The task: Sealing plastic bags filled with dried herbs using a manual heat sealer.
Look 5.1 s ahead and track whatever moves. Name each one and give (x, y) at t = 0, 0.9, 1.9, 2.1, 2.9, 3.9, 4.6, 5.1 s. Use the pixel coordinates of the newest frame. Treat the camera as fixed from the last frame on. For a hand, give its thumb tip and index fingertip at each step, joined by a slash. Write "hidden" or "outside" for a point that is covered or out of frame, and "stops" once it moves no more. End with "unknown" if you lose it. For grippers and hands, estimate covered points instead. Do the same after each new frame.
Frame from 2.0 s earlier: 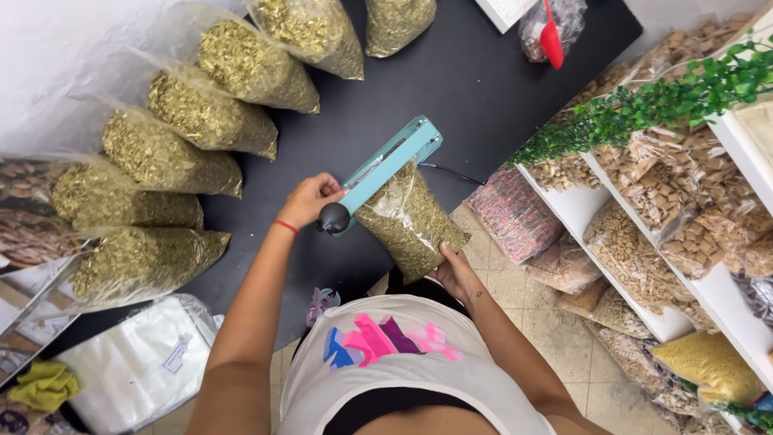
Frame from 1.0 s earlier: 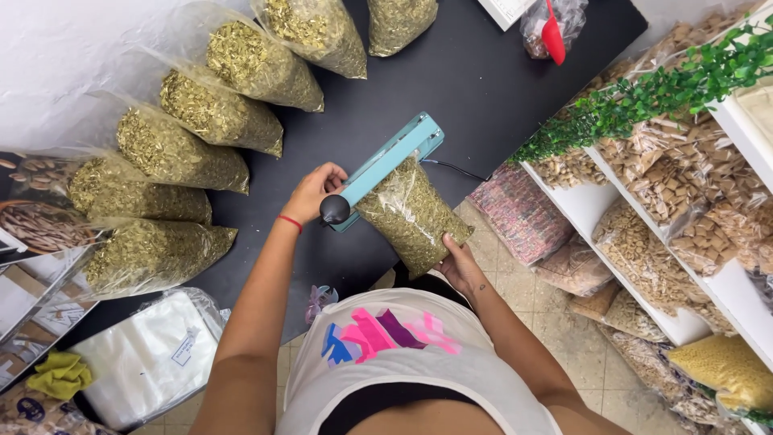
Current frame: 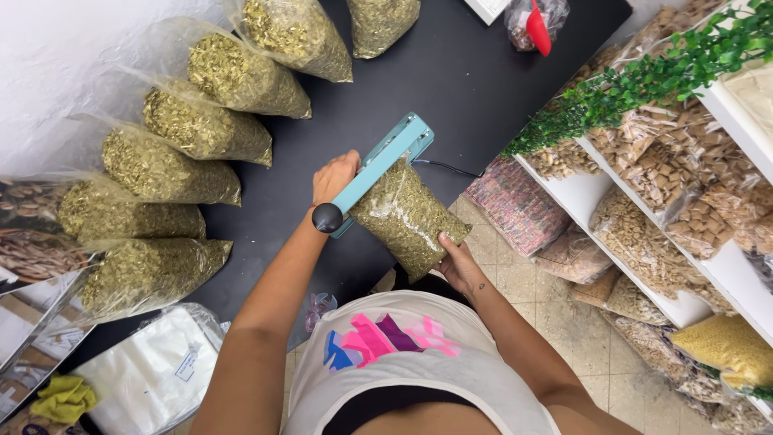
left hand: (362, 175)/(354, 173) (390, 143)/(370, 150) (332, 182)/(320, 192) (332, 173)/(325, 189) (342, 177)/(324, 182) (338, 181)/(328, 196) (336, 182)/(329, 190) (327, 176)/(330, 194)

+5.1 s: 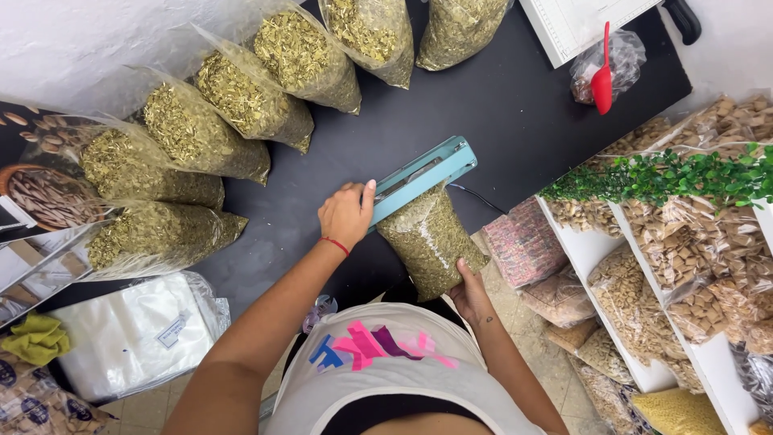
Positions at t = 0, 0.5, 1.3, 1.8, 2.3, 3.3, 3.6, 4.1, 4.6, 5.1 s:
left hand: (370, 185)/(365, 201) (364, 182)/(366, 197) (377, 182)/(375, 187) (367, 171)/(385, 180) (351, 220)/(368, 206) (434, 169)/(435, 164) (423, 171)/(429, 161) (398, 190)/(409, 173) (363, 215)/(368, 201) (349, 218)/(360, 209)

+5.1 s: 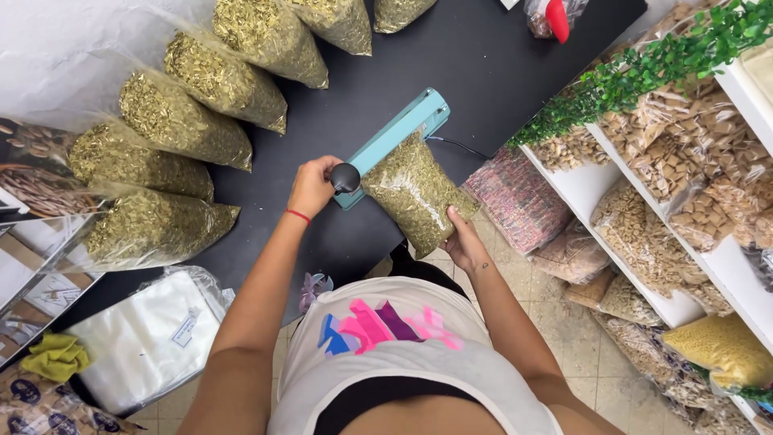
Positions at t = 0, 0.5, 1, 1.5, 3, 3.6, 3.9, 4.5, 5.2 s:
clear plastic bag of dried herbs: (415, 193) (416, 194) (416, 195) (416, 195) (437, 217) (432, 129) (458, 36) outside (434, 5)
left hand: (336, 181)/(344, 170) (345, 179)/(349, 168) (348, 185)/(353, 167) (352, 186)/(354, 170) (432, 277)/(407, 213) (423, 206)/(390, 97) (445, 98)/outside (435, 27)/outside (348, 10)/outside
right hand: (451, 208)/(444, 210) (449, 209)/(444, 211) (450, 215)/(446, 215) (451, 214)/(444, 213) (491, 242)/(453, 223) (470, 143)/(459, 113) (494, 55)/(507, 26) outside outside

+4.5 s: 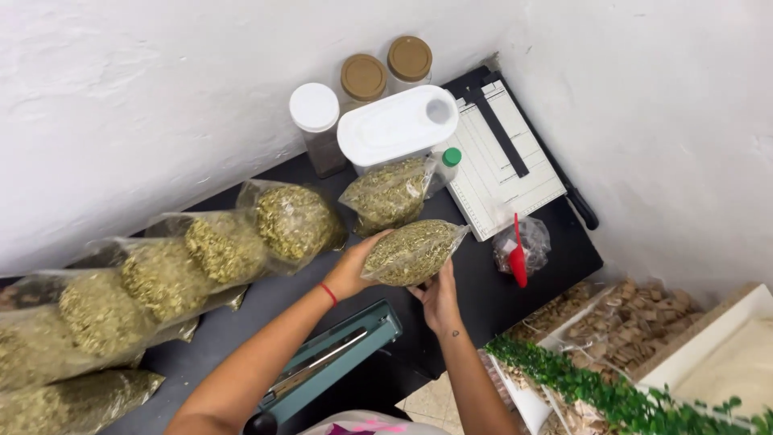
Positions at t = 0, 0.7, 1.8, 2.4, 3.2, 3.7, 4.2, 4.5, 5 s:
clear plastic bag of dried herbs: (296, 225) (296, 225) (219, 407) outside outside outside outside outside outside
left hand: (389, 283)/(392, 228) (296, 290)/(275, 252) outside outside outside outside outside outside outside
right hand: (445, 256)/(442, 243) (413, 251)/(417, 241) outside outside outside outside outside outside outside

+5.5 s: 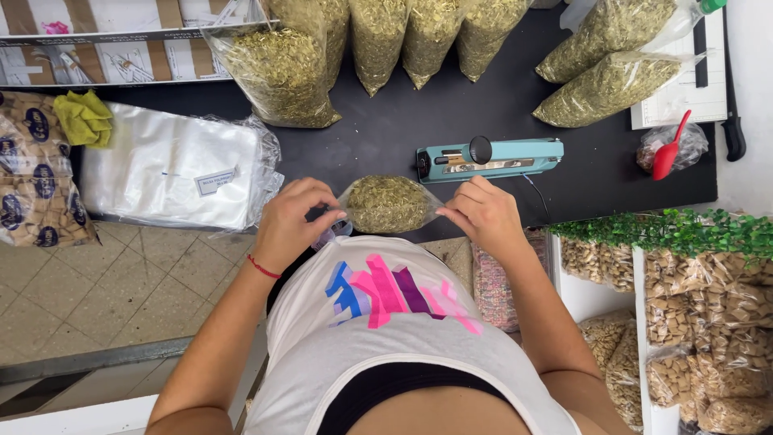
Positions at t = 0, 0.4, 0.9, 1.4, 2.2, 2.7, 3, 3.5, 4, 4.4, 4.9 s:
clear plastic bag of dried herbs: (386, 204) (386, 203) (371, 205) (378, 202) (389, 201) (391, 198) (385, 197) (387, 196) stops
left hand: (340, 212)/(336, 206) (333, 205)/(334, 208) (325, 211)/(326, 212) (342, 213)/(344, 207) (386, 209)/(378, 202) (374, 212)/(367, 194) (340, 213)/(332, 205) (336, 213)/(339, 204) (369, 226)/(361, 226) (363, 245)/(357, 236) (355, 209)/(341, 199)
right hand: (437, 207)/(450, 210) (435, 209)/(447, 203) (365, 217)/(373, 209) (402, 229)/(403, 193) (416, 209)/(421, 205) (424, 204)/(427, 200) (432, 201)/(434, 200) (440, 201)/(438, 196) (439, 193)/(435, 190) (439, 187)/(437, 187) (444, 181)/(437, 183)

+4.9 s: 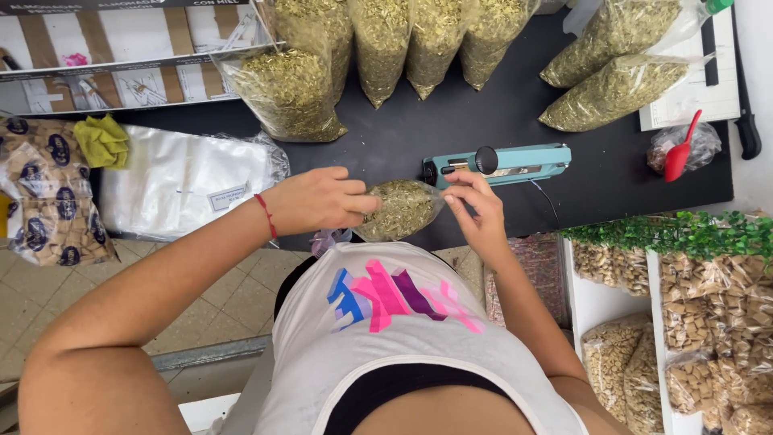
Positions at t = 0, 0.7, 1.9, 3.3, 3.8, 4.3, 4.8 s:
left hand: (362, 223)/(347, 215) (360, 226)/(349, 221) (341, 219)/(337, 221) (408, 204)/(393, 192) (383, 205)/(370, 199) (417, 226)/(401, 190) (420, 214)/(410, 205)
right hand: (448, 193)/(442, 195) (446, 190)/(439, 191) (452, 202)/(447, 200) (438, 205)/(443, 192) (430, 210)/(429, 203) (441, 208)/(437, 201) (440, 210)/(438, 202)

